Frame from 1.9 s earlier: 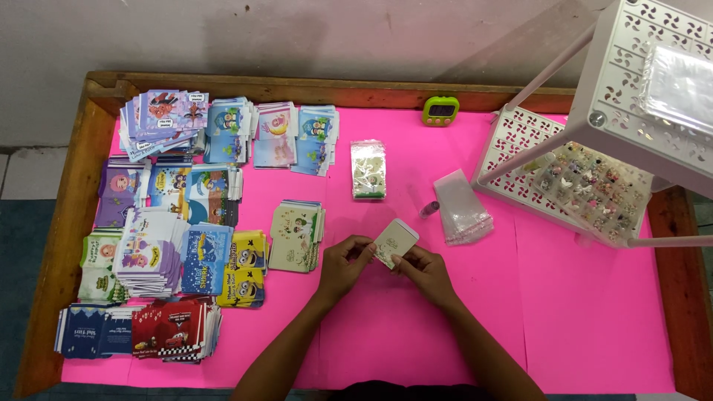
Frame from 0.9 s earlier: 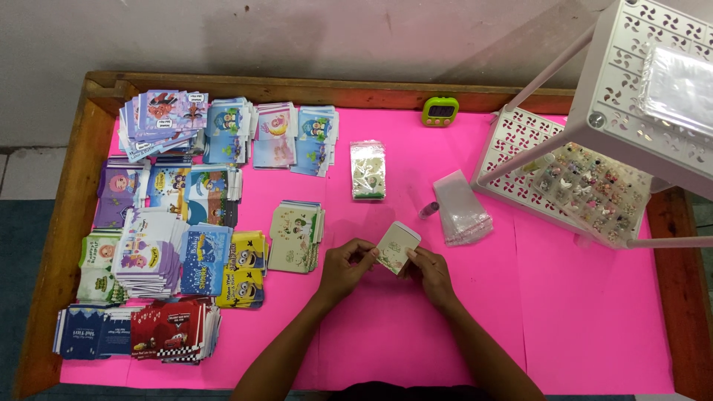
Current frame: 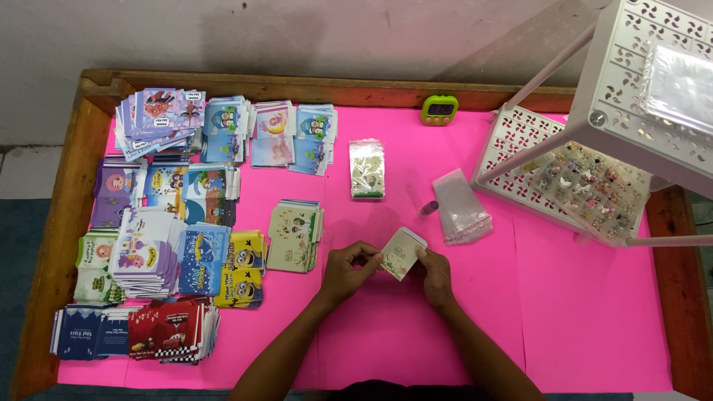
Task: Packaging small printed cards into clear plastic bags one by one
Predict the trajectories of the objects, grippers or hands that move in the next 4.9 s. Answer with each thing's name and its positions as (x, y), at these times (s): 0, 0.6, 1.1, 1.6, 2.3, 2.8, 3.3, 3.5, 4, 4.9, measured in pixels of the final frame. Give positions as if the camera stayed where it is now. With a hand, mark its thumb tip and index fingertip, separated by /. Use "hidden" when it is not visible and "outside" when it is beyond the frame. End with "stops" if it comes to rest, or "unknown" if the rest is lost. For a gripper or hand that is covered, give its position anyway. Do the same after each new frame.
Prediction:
cream printed folded card: (401, 253) (397, 245) (394, 240) (399, 242) (402, 234) (402, 235) (398, 237) (399, 236) (385, 253) (383, 244)
left hand: (379, 256)/(381, 256) (376, 253)/(378, 253) (373, 247)/(375, 251) (373, 246)/(378, 249) (368, 244)/(374, 251) (370, 244)/(375, 252) (370, 245)/(375, 253) (369, 245)/(376, 251) (371, 250)/(376, 242) (372, 249)/(367, 225)
right hand: (421, 246)/(411, 264) (391, 254)/(398, 267) (397, 253)/(399, 263) (394, 250)/(401, 261) (397, 250)/(408, 265) (398, 249)/(406, 264) (396, 247)/(405, 267) (397, 248)/(404, 268) (418, 250)/(407, 231) (403, 247)/(405, 245)

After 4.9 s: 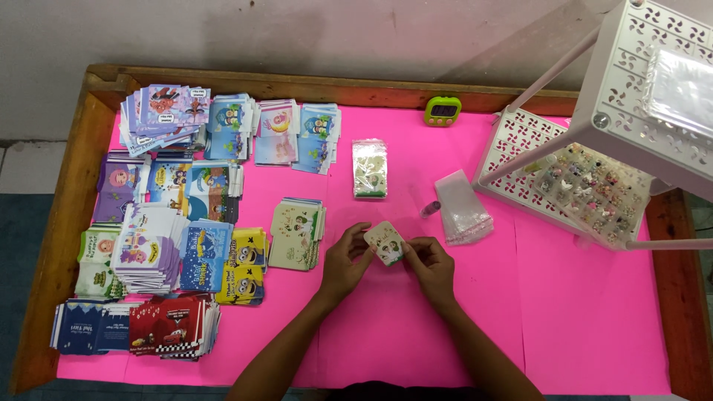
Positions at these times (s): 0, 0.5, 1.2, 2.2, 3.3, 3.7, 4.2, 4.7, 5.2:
cream printed folded card: (385, 243) (386, 241) (389, 249) (386, 250) (410, 256) (409, 260) (403, 259) (398, 260) (391, 251)
clear plastic bag: (462, 206) (462, 206) (460, 206) (355, 230) (361, 236) (366, 238) (374, 243) (386, 253) (390, 251)
left hand: (374, 248)/(370, 224) (383, 252)/(382, 238) (379, 260)/(391, 249) (356, 242)/(355, 219) (360, 242)/(359, 225) (372, 246)/(371, 230) (373, 250)/(375, 231) (382, 257)/(381, 238) (373, 250)/(369, 230)
right hand: (405, 247)/(407, 244) (401, 248)/(406, 245) (464, 225)/(471, 226) (392, 259)/(385, 246) (407, 253)/(414, 238) (408, 252)/(419, 240) (405, 256)/(409, 239) (404, 259)/(403, 248) (404, 256)/(403, 239)

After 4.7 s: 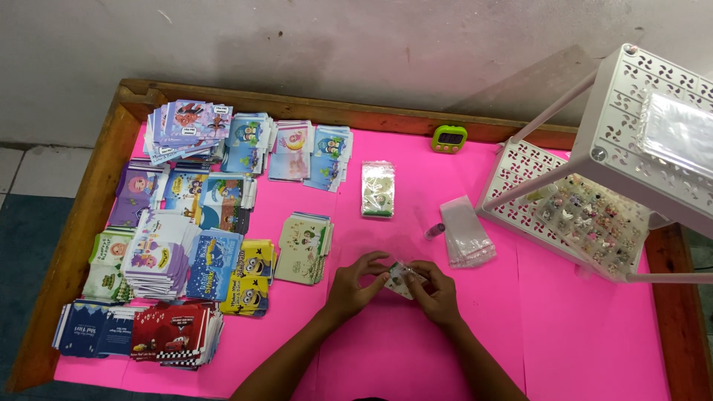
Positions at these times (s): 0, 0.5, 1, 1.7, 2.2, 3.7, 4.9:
cream printed folded card: (403, 278) (397, 268) (397, 263) (396, 262) (397, 263) (394, 268) (400, 269)
left hand: (388, 274)/(388, 255) (379, 266)/(377, 246) (379, 268)/(377, 245) (388, 270)/(378, 248) (389, 274)/(379, 250) (374, 261)/(375, 255) (385, 270)/(385, 265)
right hand: (409, 277)/(409, 267) (409, 274)/(409, 257) (412, 272)/(416, 253) (409, 277)/(410, 260) (408, 278)/(410, 272) stops

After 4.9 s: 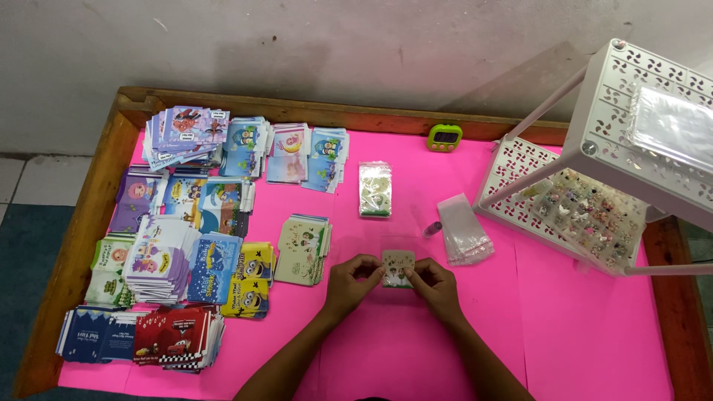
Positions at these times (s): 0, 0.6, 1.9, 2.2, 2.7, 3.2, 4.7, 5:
cream printed folded card: (398, 268) (395, 263) (377, 195) stops
clear plastic bag: (398, 268) (395, 263) (377, 191) stops
unfolded cream card with white back: (301, 251) (301, 251) (301, 251) (301, 251) (308, 240) (303, 246) (378, 257) (380, 250)
small purple glue stick: (433, 228) (433, 228) (433, 228) (433, 228) (433, 228) (433, 228) (431, 234) (426, 241)
left hand: (382, 270)/(382, 264) (380, 266)/(380, 266) (372, 210)/(366, 202) (370, 209)/(363, 205) (332, 240)/(317, 231) (322, 249)/(311, 244) (385, 280)/(397, 261) (385, 274)/(401, 262)
right hand: (408, 271)/(408, 274) (400, 274)/(401, 266) (404, 274)/(403, 268) (402, 273)/(401, 268) (402, 274)/(401, 269) (402, 273)/(401, 270) (419, 236)/(428, 225) (418, 242)/(424, 231)

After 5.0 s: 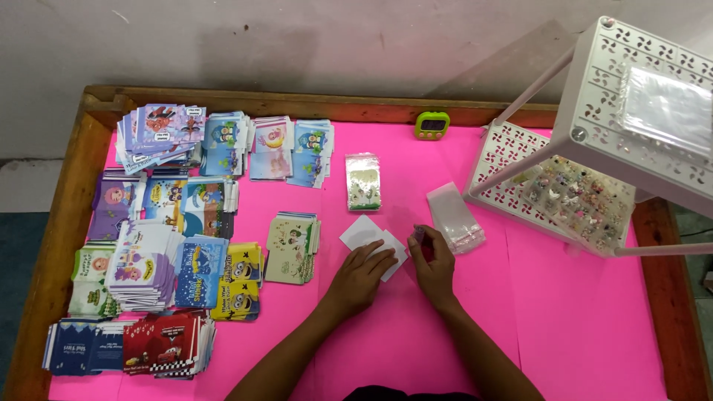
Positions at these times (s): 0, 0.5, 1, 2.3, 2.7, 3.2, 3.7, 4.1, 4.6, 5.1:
small purple glue stick: (420, 235) (422, 258) (416, 270) (406, 254) (404, 248) (406, 251) (399, 284) (396, 286) (397, 243) (395, 240)
left hand: (378, 271)/(395, 258) (374, 265)/(391, 253) (379, 266)/(386, 255) (373, 266)/(384, 256) (373, 265)/(383, 256) (373, 265)/(382, 252) (374, 266)/(373, 244) stops
right hand: (412, 238)/(418, 226) (413, 254)/(412, 240) (407, 267)/(412, 260) (395, 254)/(399, 247) (391, 249)/(397, 242) (392, 252)/(398, 245) (386, 284)/(391, 276) (385, 287)/(389, 280) (386, 244)/(391, 237) (383, 239)/(388, 233)

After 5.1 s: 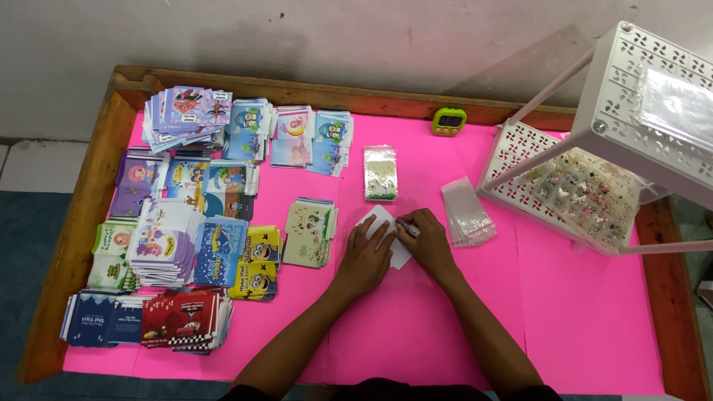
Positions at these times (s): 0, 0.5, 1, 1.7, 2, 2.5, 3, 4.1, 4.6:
small purple glue stick: (409, 227) (413, 265) (420, 263) (408, 231) (413, 236) (422, 247) (427, 254) (414, 236) (424, 250)
right hand: (399, 225)/(403, 220) (407, 265)/(410, 259) (410, 261)/(415, 258) (401, 229)/(405, 224) (406, 236)/(411, 230) (414, 247)/(420, 241) (414, 255)/(423, 247) (404, 235)/(410, 228) (415, 250)/(420, 242)

